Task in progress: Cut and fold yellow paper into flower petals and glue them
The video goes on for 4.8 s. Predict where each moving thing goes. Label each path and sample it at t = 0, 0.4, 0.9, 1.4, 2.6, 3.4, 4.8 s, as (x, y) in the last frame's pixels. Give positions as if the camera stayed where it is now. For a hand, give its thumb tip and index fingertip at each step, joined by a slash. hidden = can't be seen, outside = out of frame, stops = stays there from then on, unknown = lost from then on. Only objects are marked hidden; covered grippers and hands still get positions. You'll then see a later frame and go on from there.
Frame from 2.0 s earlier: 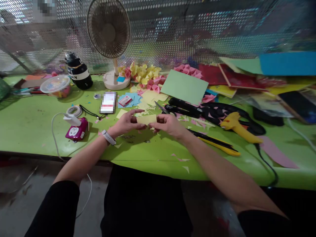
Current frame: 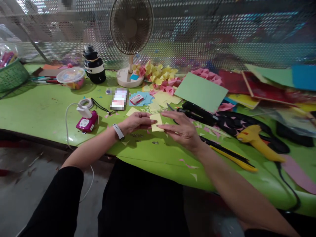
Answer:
black-handled scissors: (173, 110) (173, 110) (173, 110) (173, 110) (173, 110) (176, 112) (164, 122)
yellow paper petal piece: (157, 122) (159, 122) (159, 121) (160, 121) (158, 126) (156, 117) (151, 109)
left hand: (156, 122)/(153, 120) (158, 126)/(161, 119) (160, 125)/(160, 121) (160, 124)/(159, 122) (162, 133)/(159, 135) (158, 120)/(154, 122) (154, 112)/(151, 115)
right hand: (162, 129)/(157, 129) (161, 123)/(163, 123) (161, 122)/(164, 123) (162, 123)/(163, 123) (159, 125)/(165, 131) (179, 120)/(182, 117) (160, 131)/(164, 128)

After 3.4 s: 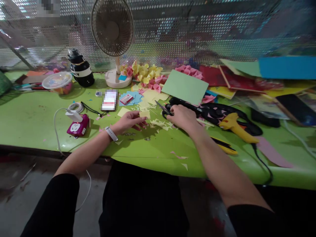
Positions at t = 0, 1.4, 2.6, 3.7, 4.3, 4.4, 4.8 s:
black-handled scissors: (164, 109) (150, 119) (150, 118) (151, 118) (150, 117) (150, 117) (153, 114)
yellow paper petal piece: (145, 115) (139, 108) stops
left hand: (147, 118)/(144, 121) (142, 110)/(140, 114) (140, 108)/(139, 113) (141, 109)/(140, 113) (139, 108)/(139, 111) (139, 108)/(138, 111) (135, 104)/(136, 109)
right hand: (167, 116)/(170, 114) (149, 128)/(154, 125) (149, 126)/(156, 126) (152, 124)/(158, 126) (151, 125)/(159, 125) (152, 125)/(159, 125) (151, 121)/(161, 121)

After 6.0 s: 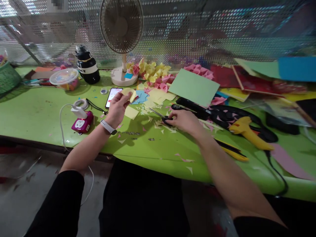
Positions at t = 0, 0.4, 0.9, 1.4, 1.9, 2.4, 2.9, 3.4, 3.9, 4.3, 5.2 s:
black-handled scissors: (163, 118) (164, 118) (162, 121) (161, 127) stops
yellow paper petal piece: (132, 96) (146, 117) (148, 130) stops
yellow paper petal piece: hidden hidden hidden (148, 102) (151, 109) (148, 115) (149, 116) (149, 115) (149, 115) (149, 115) (150, 119)
left hand: (131, 94)/(128, 95) (147, 113)/(143, 111) (151, 123)/(144, 124) (143, 110)/(141, 115) (143, 104)/(147, 111) (148, 109)/(154, 110) (153, 121)/(157, 109) (152, 119)/(157, 108) (151, 119)/(156, 108) (152, 118)/(153, 115) (152, 119)/(145, 122)
right hand: (164, 122)/(168, 121) (164, 122)/(168, 121) (165, 128)/(168, 122) (144, 106)/(150, 103) (153, 108)/(149, 107) (151, 116)/(154, 117) (152, 117)/(156, 108) (152, 117)/(155, 109) (152, 116)/(155, 111) (153, 116)/(156, 117) (150, 120)/(156, 123)

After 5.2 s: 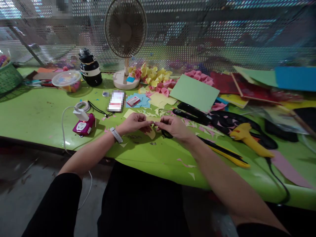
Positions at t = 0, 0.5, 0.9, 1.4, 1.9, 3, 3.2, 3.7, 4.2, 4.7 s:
yellow paper petal piece: (152, 123) (153, 122) (153, 121) (158, 113) (153, 118) (154, 121) (154, 121) (153, 122) (153, 122) (155, 128)
left hand: (154, 123)/(147, 126) (154, 124)/(148, 127) (154, 124)/(149, 126) (148, 118)/(147, 120) (150, 116)/(148, 119) (152, 124)/(152, 123) (153, 126)/(154, 123) (153, 124)/(153, 124) (154, 124)/(153, 125) (154, 129)/(153, 130)
right hand: (152, 124)/(158, 127) (154, 126)/(157, 128) (155, 124)/(158, 126) (160, 117)/(162, 121) (158, 124)/(157, 120) (154, 122)/(157, 123) (154, 122)/(157, 124) (153, 122)/(156, 124) (153, 123)/(156, 125) (153, 124)/(160, 131)

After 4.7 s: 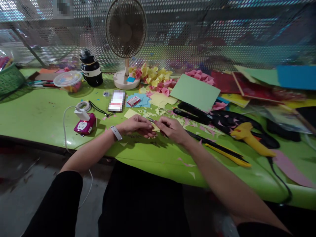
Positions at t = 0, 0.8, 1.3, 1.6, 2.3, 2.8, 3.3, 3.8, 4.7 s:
black-handled scissors: (154, 122) (154, 122) (154, 122) (163, 126) (161, 117) (158, 121) stops
yellow paper petal piece: (155, 127) (155, 125) (151, 116) (149, 112) (146, 108) (147, 111) stops
left hand: (154, 128)/(153, 130) (157, 129)/(152, 131) (153, 119)/(151, 121) (150, 114)/(148, 116) (147, 110)/(145, 113) (148, 110)/(146, 113) (148, 110)/(146, 114) (147, 110)/(145, 113) (145, 109)/(145, 112)
right hand: (153, 123)/(160, 130) (154, 122)/(160, 130) (159, 120)/(165, 125) (166, 131)/(173, 129) (158, 126)/(164, 124) (156, 129)/(159, 128) (156, 129)/(160, 128) (154, 127)/(161, 127) (154, 125)/(161, 128)

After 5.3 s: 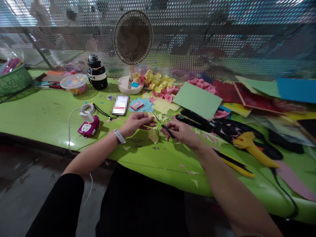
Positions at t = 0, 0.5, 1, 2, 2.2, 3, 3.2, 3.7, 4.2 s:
black-handled scissors: (162, 125) (165, 125) (164, 125) (168, 124) (168, 124) (169, 131) (169, 131) (169, 131) hidden
yellow paper petal piece: (153, 136) (153, 136) (153, 136) (153, 136) (153, 136) (153, 136) (153, 136) (160, 132) (156, 123)
yellow paper petal piece: (151, 118) (152, 117) (153, 119) (157, 120) (158, 122) (162, 123) (162, 123) (169, 125) (163, 124)
left hand: (154, 117)/(152, 119) (153, 117)/(151, 118) (153, 118)/(151, 119) (153, 121)/(154, 118) (154, 122)/(156, 117) (158, 125)/(160, 117) (159, 124)/(161, 120) (157, 129)/(153, 129) (159, 126)/(160, 120)
right hand: (159, 131)/(165, 132) (160, 131)/(167, 133) (161, 131)/(167, 133) (168, 129)/(173, 124) (168, 130)/(172, 127) (164, 123)/(162, 124) (163, 124)/(164, 123) (168, 123)/(168, 123) (161, 129)/(160, 122)

